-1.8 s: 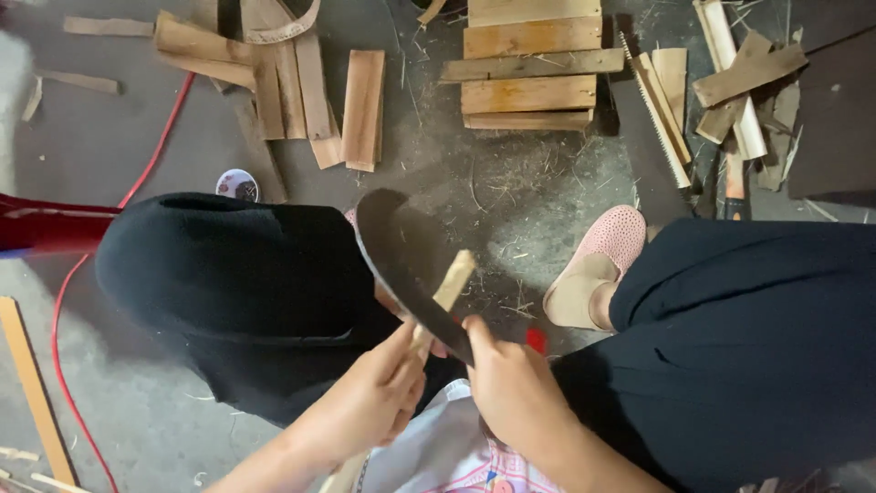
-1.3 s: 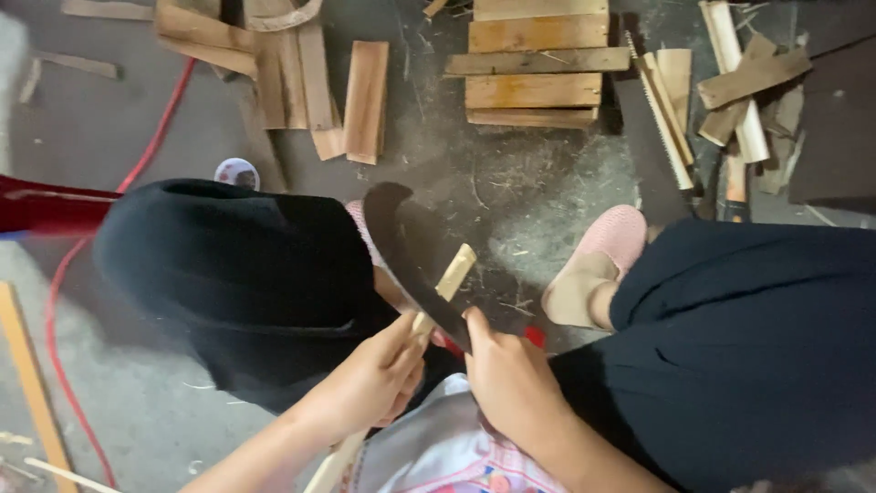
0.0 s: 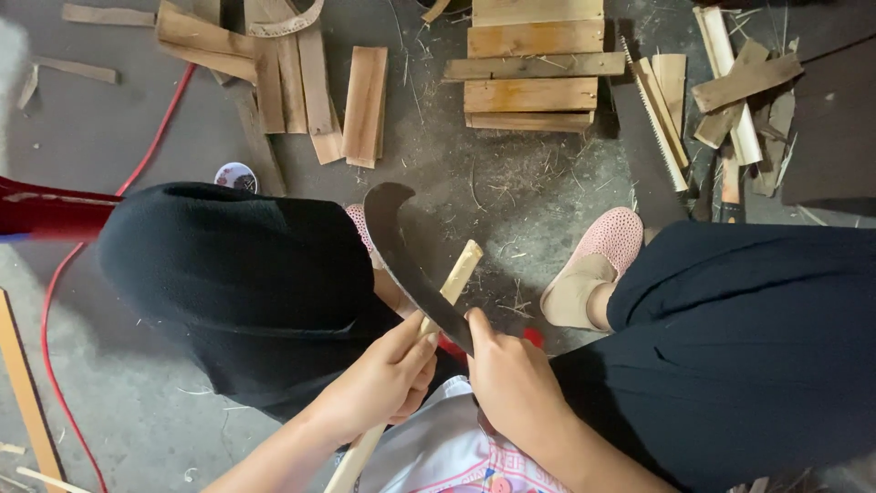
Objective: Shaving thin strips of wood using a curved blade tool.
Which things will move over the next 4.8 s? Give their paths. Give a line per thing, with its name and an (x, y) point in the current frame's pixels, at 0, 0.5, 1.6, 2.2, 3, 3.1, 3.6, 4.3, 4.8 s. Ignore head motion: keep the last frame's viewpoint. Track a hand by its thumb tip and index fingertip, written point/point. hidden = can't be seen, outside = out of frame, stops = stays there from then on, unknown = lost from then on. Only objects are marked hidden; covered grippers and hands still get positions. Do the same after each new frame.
curved billhook knife: (435, 304) (450, 295) (464, 287) (447, 303) (447, 294) (440, 299) (454, 295) (443, 305) (431, 317)
pale wood strip: (404, 367) (426, 359) (434, 339) (425, 336) (420, 346) (420, 344) (422, 347) (411, 350) (417, 341)
left hand: (436, 331)/(451, 346) (438, 351)/(463, 360) (442, 361)/(459, 347) (427, 355)/(449, 345) (421, 360)/(425, 379) (424, 356)/(437, 371) (423, 362)/(425, 380) (414, 366)/(417, 382) (415, 358)/(440, 346)
right hand: (475, 354)/(472, 326) (487, 343)/(485, 326) (493, 336)/(490, 305) (489, 361)/(487, 321) (483, 345)/(484, 305) (481, 352)/(478, 321) (489, 347)/(491, 318) (486, 362)/(486, 325) (481, 379)/(478, 336)

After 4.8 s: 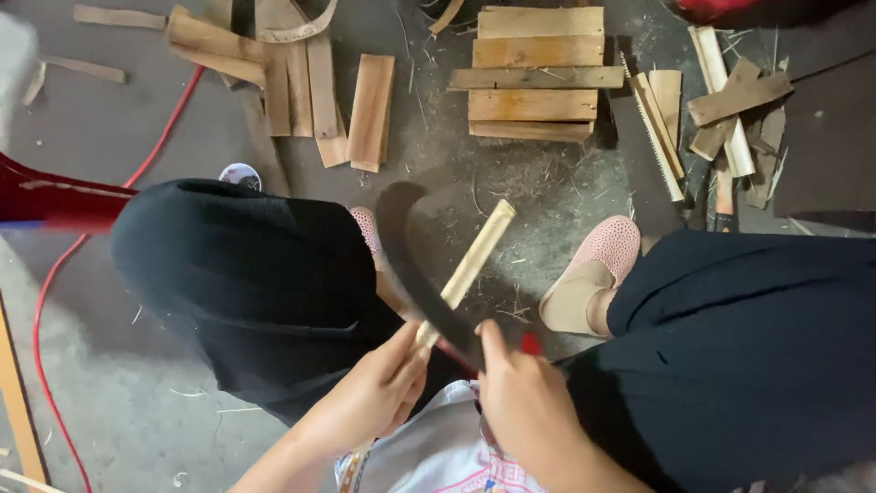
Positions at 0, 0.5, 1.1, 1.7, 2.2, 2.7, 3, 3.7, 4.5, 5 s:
curved billhook knife: (438, 315) (435, 327) (461, 298) (446, 314) (447, 311) (453, 312) (457, 308) (503, 257) (529, 191) (525, 177)
pale wood strip: (427, 336) (423, 335) (434, 338) (423, 326) (428, 324) (436, 321) (429, 322) (449, 319) (428, 219) (423, 220)
left hand: (425, 353)/(449, 342) (424, 345)/(451, 311) (427, 360)/(409, 376) (418, 346)/(436, 349) (424, 347)/(417, 363) (436, 338)/(437, 359) (427, 344)/(432, 357) (441, 341)/(471, 347) (425, 242)/(430, 222) (423, 231)/(448, 240)
right hand: (487, 377)/(484, 334) (485, 390)/(482, 343) (495, 351)/(494, 319) (494, 379)/(489, 334) (493, 370)/(489, 330) (459, 360)/(488, 333) (470, 351)/(491, 333) (525, 286)/(492, 262) (541, 229)/(479, 256) (547, 205)/(486, 240)

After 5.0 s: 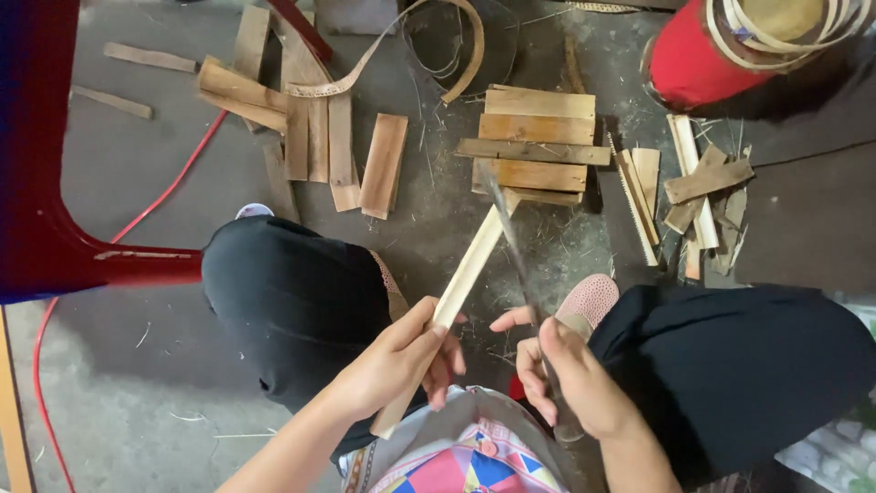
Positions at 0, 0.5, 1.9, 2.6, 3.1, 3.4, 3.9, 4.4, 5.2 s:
curved billhook knife: (528, 290) (485, 309) (455, 311) (445, 324) (461, 307) (440, 323) (461, 306) (454, 298) (451, 318)
pale wood strip: (445, 314) (434, 336) (419, 358) (416, 346) (426, 356) (416, 341) (430, 349) (428, 345) (416, 342)
left hand: (445, 324)/(464, 331) (424, 352)/(453, 342) (412, 372)/(426, 373) (414, 352)/(431, 353) (412, 383)/(430, 365) (413, 348)/(422, 357) (431, 373)/(438, 355) (422, 362)/(441, 342) (410, 361)/(426, 338)
right hand: (545, 322)/(493, 332) (492, 344)/(497, 319) (482, 358)/(486, 333) (488, 387)/(485, 342) (488, 355)/(492, 324) (489, 392)/(483, 349) (491, 357)/(492, 327) (483, 351)/(487, 320) (491, 379)/(487, 340)

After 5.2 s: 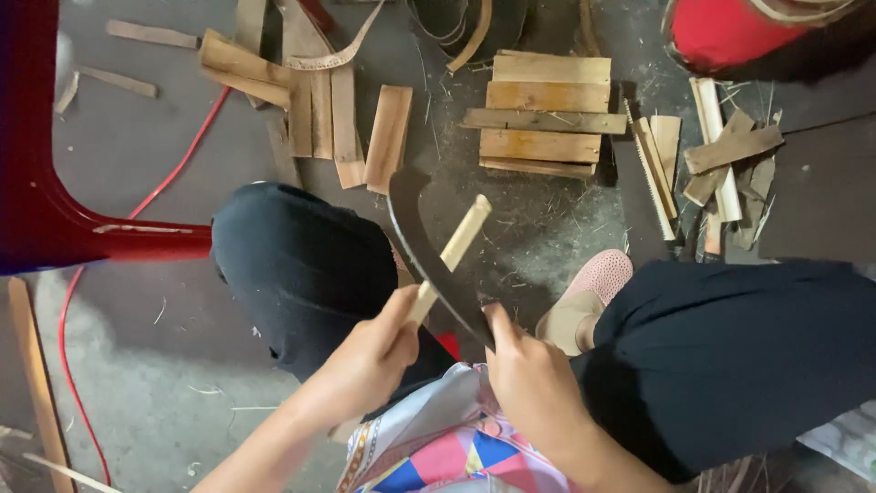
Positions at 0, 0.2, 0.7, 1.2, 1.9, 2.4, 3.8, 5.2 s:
curved billhook knife: (452, 292) (461, 278) (459, 278) (452, 291) (462, 283) (528, 258) (505, 269) (538, 269)
pale wood strip: (413, 315) (425, 340) (416, 321) (418, 322) (441, 335) (418, 310) (436, 309) (438, 321)
left hand: (407, 334)/(424, 312) (422, 355)/(437, 334) (415, 339)/(428, 319) (407, 357)/(428, 314) (433, 363)/(445, 323) (411, 325)/(428, 331) (434, 321)/(441, 328) (435, 337)/(452, 337)
right hand: (494, 354)/(489, 314) (498, 328)/(497, 294) (495, 336)/(497, 307) (493, 355)/(491, 318) (495, 343)/(498, 305) (531, 301)/(531, 302) (518, 323)/(526, 311) (537, 322)/(523, 330)

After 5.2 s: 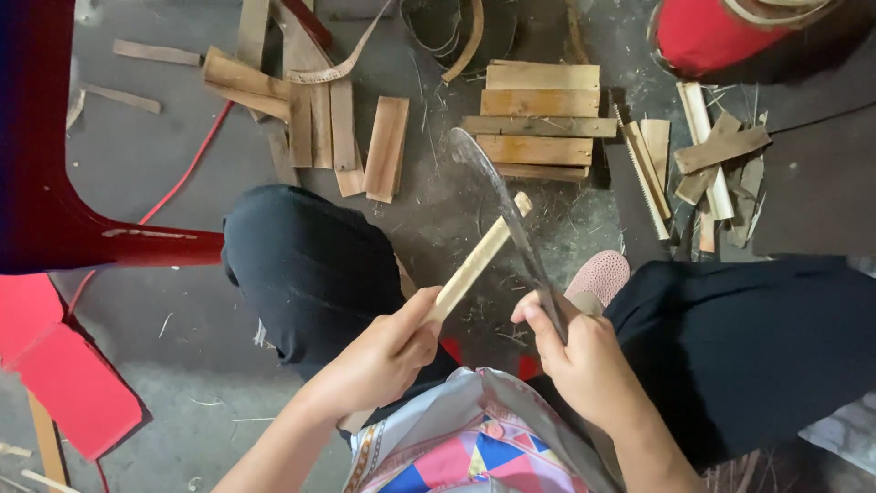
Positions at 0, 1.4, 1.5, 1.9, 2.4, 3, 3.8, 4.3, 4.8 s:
curved billhook knife: (531, 260) (503, 276) (527, 266) (515, 269) (527, 271) (526, 273) (467, 289) stops
pale wood strip: (435, 312) (435, 314) (428, 304) (428, 306) (422, 312) (423, 311) (425, 325) (422, 330) (412, 318)
left hand: (433, 328)/(450, 327) (432, 324)/(449, 330) (425, 315)/(426, 326) (426, 322)/(435, 325) (420, 322)/(428, 329) (422, 322)/(438, 325) (424, 350)/(434, 345) (415, 347)/(432, 344) (409, 333)/(434, 319)
right hand: (531, 310)/(518, 320) (502, 306)/(495, 332) (522, 303)/(503, 323) (514, 307)/(491, 333) (529, 311)/(504, 326) (528, 312)/(520, 316) (510, 354)/(509, 316) (497, 335)/(496, 311) (508, 351)/(506, 319)

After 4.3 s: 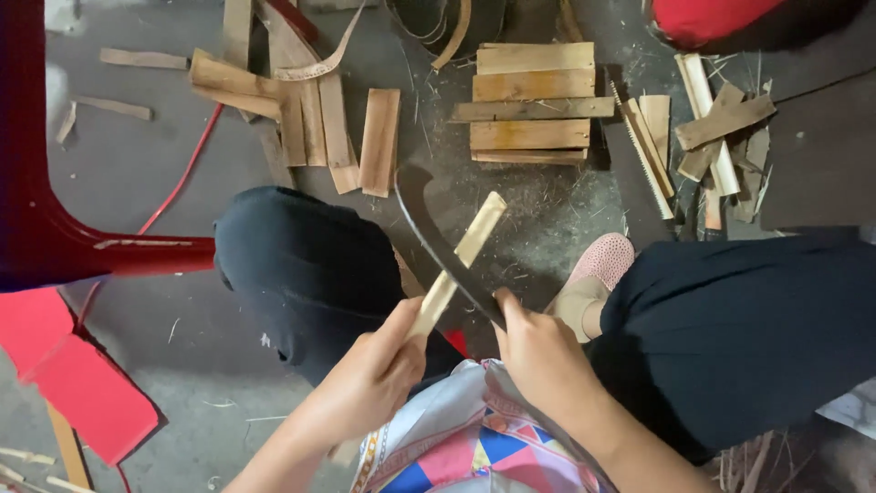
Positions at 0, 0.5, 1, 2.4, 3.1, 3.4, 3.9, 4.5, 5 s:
curved billhook knife: (465, 279) (468, 283) (465, 285) (461, 293) (484, 272) (484, 257) (507, 264) (507, 254) (551, 251)
pale wood strip: (419, 327) (408, 315) (413, 313) (407, 344) (411, 341) (402, 339) (420, 341) (443, 324) (471, 275)
left hand: (412, 345)/(430, 341) (406, 331)/(431, 315) (411, 334)/(438, 318) (418, 338)/(413, 354) (417, 349)/(428, 352) (408, 346)/(425, 337) (423, 352)/(419, 351) (439, 340)/(452, 328) (474, 261)/(475, 261)
right hand: (499, 327)/(497, 303) (510, 343)/(506, 311) (504, 343)/(504, 315) (500, 344)/(497, 316) (510, 319)/(513, 293) (509, 317)/(516, 296) (512, 307)/(512, 312) (514, 301)/(516, 308) (556, 274)/(537, 280)

